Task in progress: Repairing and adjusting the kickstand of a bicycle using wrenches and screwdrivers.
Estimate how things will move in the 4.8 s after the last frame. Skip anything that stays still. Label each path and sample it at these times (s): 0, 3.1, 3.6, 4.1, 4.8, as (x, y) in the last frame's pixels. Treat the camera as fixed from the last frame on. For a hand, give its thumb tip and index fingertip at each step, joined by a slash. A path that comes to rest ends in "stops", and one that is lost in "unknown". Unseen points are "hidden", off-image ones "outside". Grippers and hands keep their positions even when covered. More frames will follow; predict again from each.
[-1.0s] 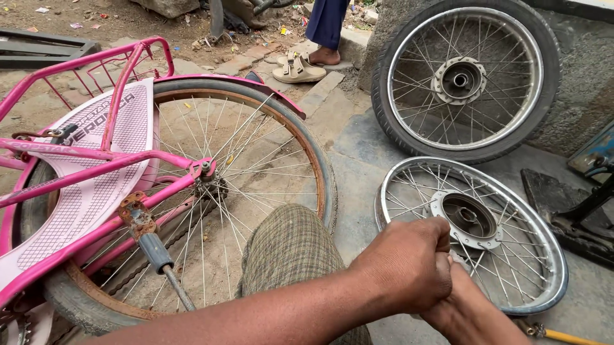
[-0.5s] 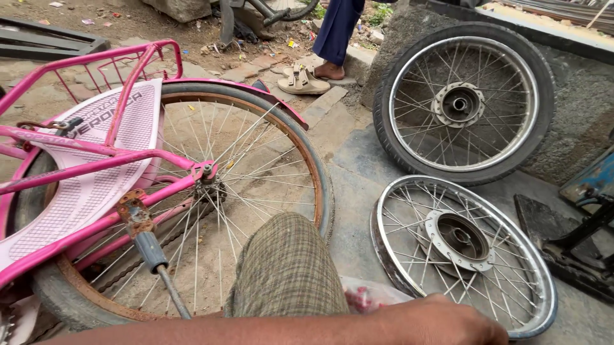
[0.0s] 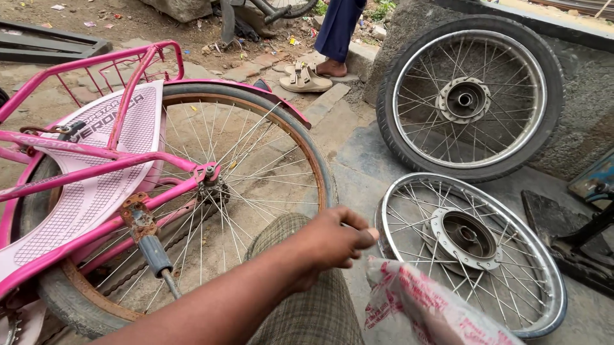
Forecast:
clear plastic bag with red print: (422, 309) (359, 288) (373, 277) (381, 259) (382, 260)
handful of small bolts and nuts: hidden hidden (387, 289) (403, 295) (420, 302)
left hand: (380, 237)/(368, 236) (287, 246)/(287, 251) (304, 219)/(308, 225) (309, 163)/(315, 169) (216, 234)/(218, 244)

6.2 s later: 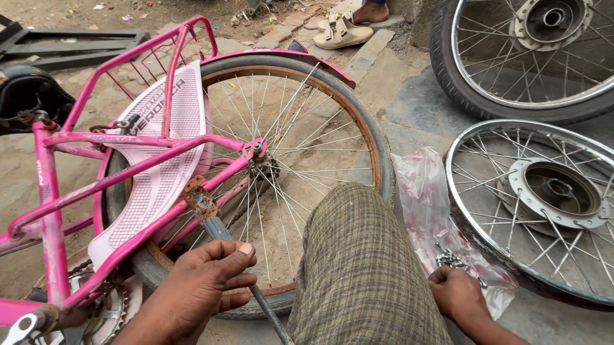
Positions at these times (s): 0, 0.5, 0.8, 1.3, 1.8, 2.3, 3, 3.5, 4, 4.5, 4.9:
small silver bolt: hidden hidden hidden hidden hidden hidden hidden hidden (415, 244) (304, 262) (298, 252)
left hand: (249, 244)/(250, 257) (247, 243)/(250, 258) (248, 242)/(249, 260) (247, 241)/(249, 258) (246, 240)/(248, 254) (248, 242)/(247, 258) (245, 243)/(246, 258) (246, 244)/(246, 264) (244, 244)/(243, 262) (301, 263)/(306, 258) (291, 251)/(288, 247)
right hand: (434, 283)/(433, 282) (477, 302)/(474, 292) (455, 302)/(459, 289) (461, 292)/(468, 291) (455, 275)/(465, 268) (449, 278)/(455, 270) (448, 277)/(447, 268) (430, 275)/(435, 269) (422, 250)/(426, 242) (310, 261)/(305, 260) (310, 249)/(305, 240)

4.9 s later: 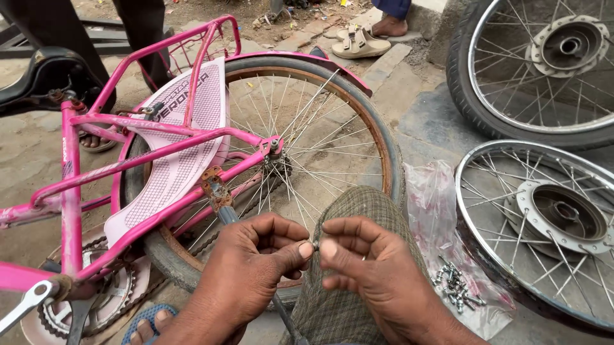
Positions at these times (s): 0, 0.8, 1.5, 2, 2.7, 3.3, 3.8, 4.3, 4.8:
small silver bolt: (316, 246) (308, 250) (306, 254) (325, 240) hidden hidden hidden hidden hidden
silver bolt: hidden hidden hidden hidden hidden (378, 240) (303, 240) (299, 249) (290, 259)
left hand: (310, 245)/(306, 241) (304, 254)/(302, 250) (308, 260)/(302, 252) (311, 260)/(303, 234) (309, 259)/(297, 247) (319, 260)/(313, 245) (290, 254)/(287, 247) (290, 249)/(286, 248) (291, 227)/(279, 264)
right hand: (328, 245)/(323, 236) (315, 256)/(311, 247) (317, 250)/(312, 255) (348, 241)/(341, 241) (462, 299)/(475, 290) (402, 241)/(399, 233) (317, 238)/(309, 243) (314, 251)/(304, 243) (308, 255)/(302, 252)

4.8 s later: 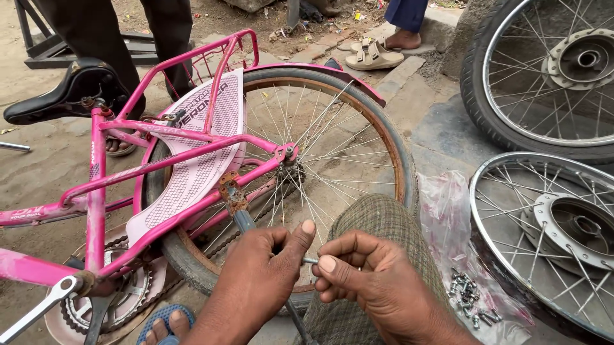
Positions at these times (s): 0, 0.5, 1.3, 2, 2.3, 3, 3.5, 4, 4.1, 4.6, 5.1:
silver bolt: (311, 261) (307, 249) (270, 237) (263, 209) (268, 273) (273, 207) (215, 177) stops
rusty bicycle kickstand: (247, 227) (247, 227) (247, 227) (247, 227) (240, 241) (241, 213) (240, 216) (238, 210) (238, 211) (234, 209) (246, 218)
left hand: (312, 230)/(299, 265) (302, 231)/(308, 253) (265, 217)/(263, 253) (218, 206)/(224, 212) (218, 199)/(225, 206) (220, 188)/(222, 200) (216, 187)/(217, 204) (215, 183)/(218, 201) (214, 185)/(218, 202) (211, 175)/(208, 182) (212, 176)/(213, 171)
right hand: (329, 256)/(322, 254) (318, 254)/(313, 251) (279, 243)/(278, 237) (272, 215)/(272, 208) (273, 245)/(276, 263) (277, 186)/(277, 204) (219, 166)/(223, 166) (217, 178)/(219, 170) (217, 180)/(223, 169) (237, 177)/(244, 184) (222, 172)/(225, 168)

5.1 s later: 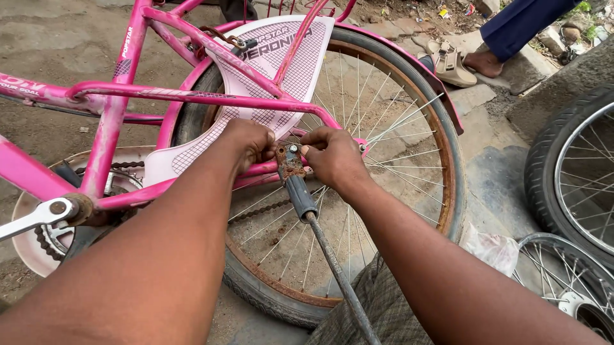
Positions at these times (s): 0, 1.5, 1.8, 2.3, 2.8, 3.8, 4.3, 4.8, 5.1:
left hand: (272, 141)/(274, 135) (281, 159)/(289, 150) (279, 162)/(289, 153) (280, 121)/(292, 146) (289, 109)/(294, 149) (281, 101)/(298, 147) (279, 100)/(298, 145) (288, 112)/(302, 147) (286, 112)/(291, 148)
right hand: (302, 149)/(304, 144) (291, 152)/(290, 153) (291, 151)/(295, 147) (292, 150)/(300, 146) (299, 152)/(301, 149) (285, 153)/(309, 150) (288, 156)/(313, 159) (298, 147)/(319, 157) (300, 147)/(317, 156)

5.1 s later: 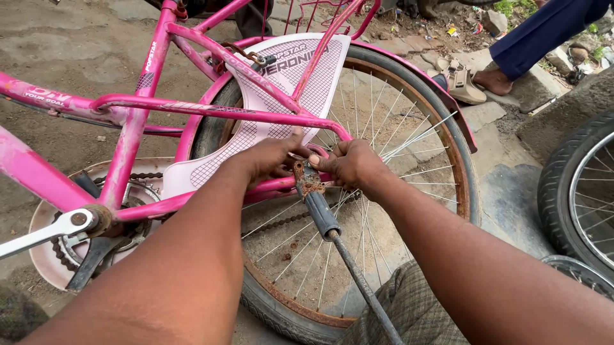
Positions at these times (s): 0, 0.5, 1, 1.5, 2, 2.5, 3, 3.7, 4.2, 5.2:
left hand: (299, 124)/(301, 160) (291, 118)/(297, 159) (295, 121)/(299, 161) (307, 140)/(309, 161) (303, 135)/(307, 161) (303, 133)/(304, 161) (303, 130)/(308, 163) (305, 141)/(307, 164) (308, 136)/(313, 163) (307, 135)/(311, 163)
right hand: (312, 160)/(329, 168) (313, 161)/(332, 172) (309, 163)/(320, 167) (301, 159)/(318, 164) (315, 161)/(310, 155) (310, 160)/(309, 153) (309, 165)/(316, 158) (314, 164)/(314, 154) (308, 160)/(323, 160) (318, 163)/(313, 154)

